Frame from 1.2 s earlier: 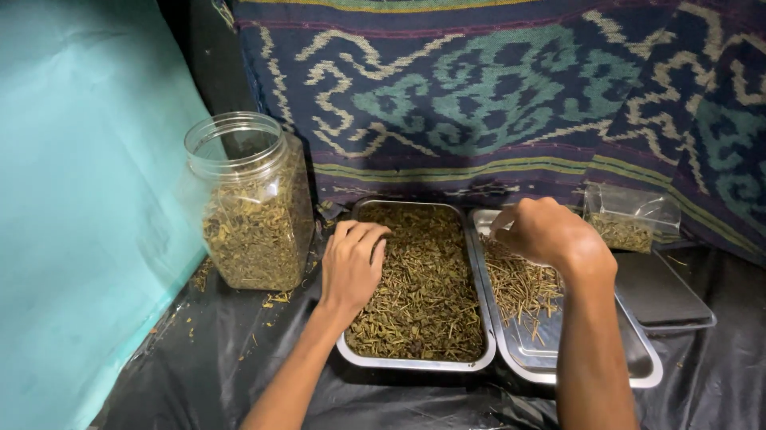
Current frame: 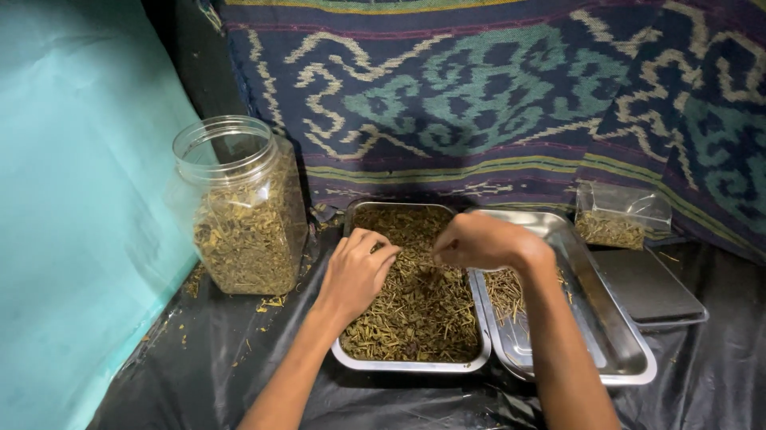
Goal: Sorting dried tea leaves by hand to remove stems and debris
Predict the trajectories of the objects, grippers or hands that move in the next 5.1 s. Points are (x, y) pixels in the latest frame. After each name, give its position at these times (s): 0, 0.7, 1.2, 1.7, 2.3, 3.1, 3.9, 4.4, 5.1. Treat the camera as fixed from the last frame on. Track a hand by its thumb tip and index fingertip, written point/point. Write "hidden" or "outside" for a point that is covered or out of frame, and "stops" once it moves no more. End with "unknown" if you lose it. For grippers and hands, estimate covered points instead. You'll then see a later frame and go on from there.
thin dried tea stem: hidden hidden hidden hidden hidden hidden hidden (406, 263) (440, 250)
left hand: (390, 256)/(396, 255) (395, 261)/(396, 253) (382, 270)/(396, 263) (411, 265)/(426, 250) (417, 263)/(423, 246) (388, 293)/(401, 282) (420, 301)/(424, 296) (399, 266)/(404, 261) (405, 253)/(408, 244)
right hand: (441, 260)/(436, 266) (476, 241)/(458, 231) (471, 243)/(456, 230) (448, 252)/(434, 242) (458, 246)/(446, 246) (481, 241)/(482, 235) (466, 243)/(459, 231) (458, 245)/(454, 232) (443, 249)/(441, 236)

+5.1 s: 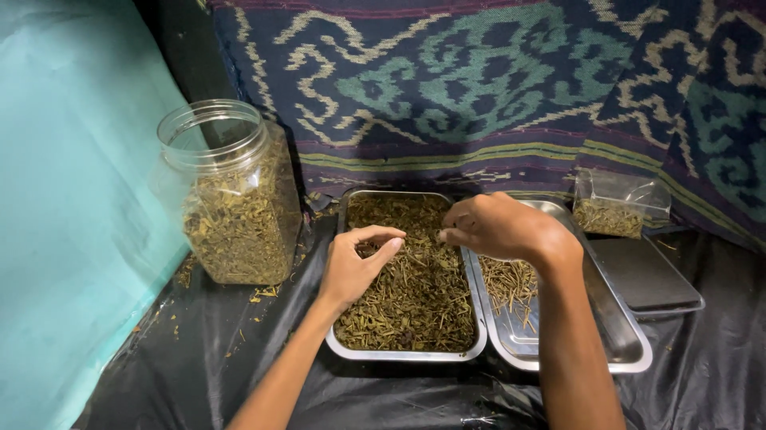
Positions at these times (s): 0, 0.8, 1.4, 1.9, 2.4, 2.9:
left hand: (402, 243)/(405, 234) (394, 237)/(397, 229) (396, 274)/(394, 259) (391, 276)/(396, 265) (399, 263)/(403, 254) (409, 263)/(404, 242)
right hand: (441, 239)/(439, 226) (447, 246)/(444, 243) (465, 232)/(462, 224) (458, 233)/(457, 219) (440, 250)/(434, 242) (415, 264)/(402, 263)

